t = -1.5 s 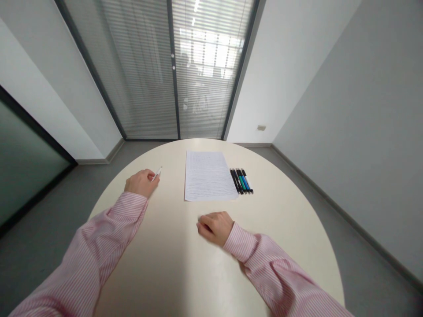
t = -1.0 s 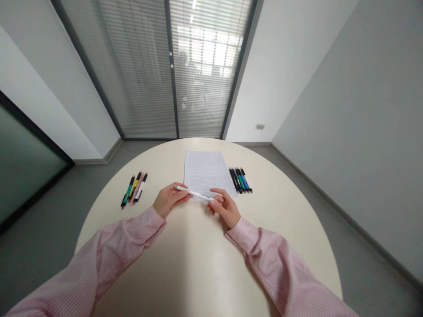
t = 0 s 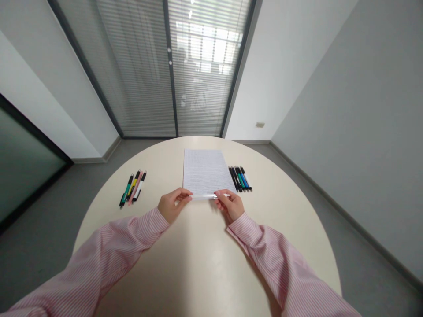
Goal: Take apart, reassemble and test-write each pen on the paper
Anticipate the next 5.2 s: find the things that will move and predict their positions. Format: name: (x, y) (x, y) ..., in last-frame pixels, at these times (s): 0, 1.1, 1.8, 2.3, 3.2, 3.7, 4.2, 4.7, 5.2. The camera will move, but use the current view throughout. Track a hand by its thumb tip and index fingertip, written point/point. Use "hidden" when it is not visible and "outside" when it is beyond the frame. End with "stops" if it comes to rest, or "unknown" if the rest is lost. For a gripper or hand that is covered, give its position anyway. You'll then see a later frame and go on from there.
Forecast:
white click pen (barrel): (209, 195) (214, 195) (216, 198) (218, 198) (221, 199) (223, 198) (220, 199) stops
right hand: (216, 193)/(216, 194) (215, 192)/(213, 192) (213, 197)/(214, 196) (213, 197)/(214, 196) (214, 198)/(218, 195) (217, 197)/(220, 193) (212, 198)/(213, 194) stops

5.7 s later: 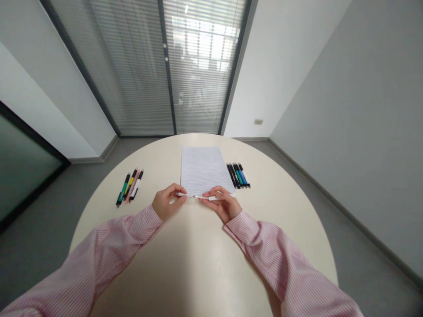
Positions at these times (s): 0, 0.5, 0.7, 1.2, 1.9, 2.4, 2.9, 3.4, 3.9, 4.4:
white click pen (barrel): (215, 199) (223, 202) (215, 210) (218, 211) (222, 210) (220, 204) (216, 204) (207, 204) (222, 197) (210, 191)
thin ink refill: (200, 197) (202, 198) (200, 199) (198, 201) (201, 198) (204, 189) (205, 189) (199, 193) stops
left hand: (186, 197)/(185, 193) (188, 199)/(187, 196) (190, 201)/(189, 198) (191, 199)/(190, 197) (187, 196)/(185, 194) (187, 193)/(181, 187) (188, 193)/(184, 185) (184, 188)/(185, 187) (183, 190)/(184, 190) (185, 193)/(187, 193)
right hand: (216, 196)/(214, 192) (215, 197)/(210, 191) (205, 203)/(200, 202) (206, 203)/(202, 206) (211, 201)/(207, 203) (210, 196)/(206, 196) (205, 200)/(204, 198) (200, 202)/(201, 201) (220, 191)/(213, 195) (214, 195)/(212, 192)

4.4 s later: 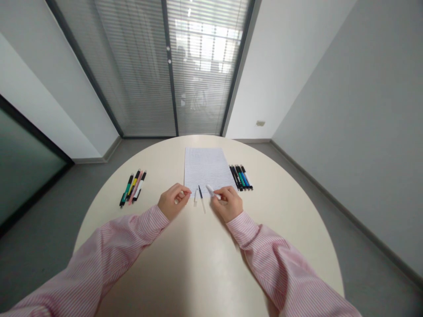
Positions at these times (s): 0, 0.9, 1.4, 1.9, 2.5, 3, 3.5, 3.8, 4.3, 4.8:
white click pen (barrel): (213, 193) (209, 193) (209, 192) (214, 185) (237, 174) (206, 198) (205, 198) (207, 197) (204, 198) (209, 191)
thin ink refill: (202, 198) (202, 198) (202, 198) (199, 194) (209, 201) (179, 184) (181, 187) (187, 187) (193, 193) (197, 182)
left hand: (188, 195)/(190, 194) (192, 227)/(185, 229) (197, 224)/(190, 226) (203, 213)/(204, 211) (198, 204)/(202, 203) (189, 191)/(187, 187) (190, 194)/(190, 190) (192, 196)/(190, 186) (193, 195)/(193, 192) (197, 204)/(198, 199)
right hand: (216, 197)/(215, 194) (197, 234)/(206, 238) (213, 192)/(216, 188) (216, 190)/(216, 184) (236, 182)/(237, 175) (212, 201)/(206, 195) (211, 202)/(205, 195) (212, 201)/(206, 194) (211, 203)/(204, 196) (214, 196)/(208, 189)

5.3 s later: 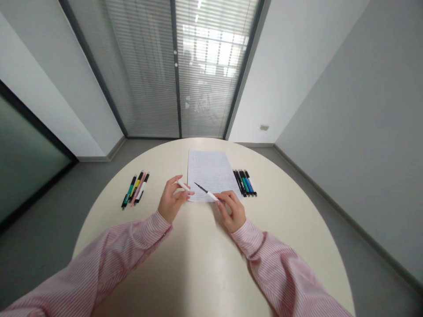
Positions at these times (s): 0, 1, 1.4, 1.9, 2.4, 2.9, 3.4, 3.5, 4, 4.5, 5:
translucent white pen tip section: (184, 186) (185, 189) (193, 193) (195, 194) (195, 198) (196, 198) (196, 198) (196, 197) (195, 197) (195, 197) (199, 200)
left hand: (189, 192)/(182, 178) (189, 192)/(184, 182) (192, 196)/(190, 186) (193, 198)/(189, 191) (193, 199)/(189, 193) (194, 200)/(190, 195) (193, 199)/(190, 194) (193, 199)/(190, 193) (193, 198)/(189, 192) (193, 198)/(189, 192) (196, 202)/(192, 197)
right hand: (220, 203)/(214, 196) (221, 202)/(215, 196) (221, 202)/(214, 196) (221, 201)/(215, 195) (220, 201)/(214, 198) (212, 205)/(213, 200) (215, 203)/(212, 205) (213, 204)/(213, 201) (213, 205)/(213, 203) (214, 203)/(215, 199) (221, 195)/(220, 204)

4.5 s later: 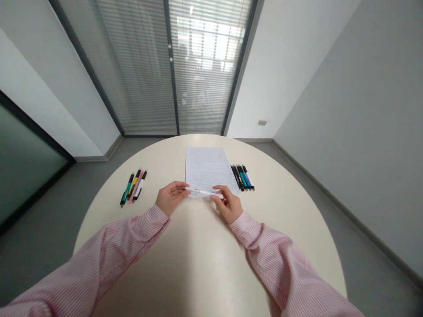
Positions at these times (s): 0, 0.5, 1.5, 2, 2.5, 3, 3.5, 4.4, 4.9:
white click pen (barrel): (209, 194) (212, 194) (219, 186) (213, 183) (215, 186) (211, 182) (211, 182) (210, 182) (218, 179)
right hand: (212, 197)/(213, 194) (218, 189)/(218, 198) (234, 163)/(227, 181) (215, 167)/(205, 169) (198, 185)/(201, 183) (196, 186)/(202, 193) (197, 186)/(202, 194) (200, 187)/(204, 193) (212, 168)/(204, 178)

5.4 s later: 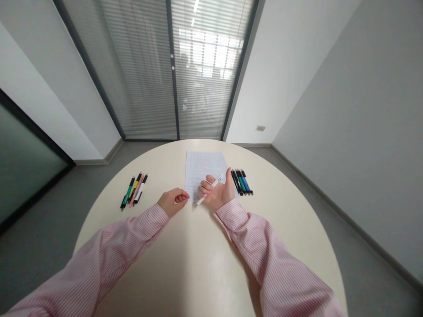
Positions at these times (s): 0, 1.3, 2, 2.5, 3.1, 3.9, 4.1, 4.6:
white click pen (barrel): (208, 192) (253, 180) (250, 182) stops
white pen with black grip: (140, 189) (140, 189) (140, 189) (140, 189) (140, 189) (151, 180) (151, 180) (187, 185)
left hand: (186, 200)/(189, 198) (186, 200)/(189, 198) (186, 200)/(189, 198) (187, 201)/(190, 200) (191, 203)/(190, 204) (154, 180)/(152, 178) (153, 183)/(151, 179) (178, 184)/(176, 181)
right hand: (227, 169)/(215, 184) (259, 181)/(261, 182) (251, 185)/(252, 184) (232, 192)/(233, 197) (199, 221)/(203, 224) (201, 223)/(207, 227) (201, 224)/(206, 227) (209, 206)/(211, 193)

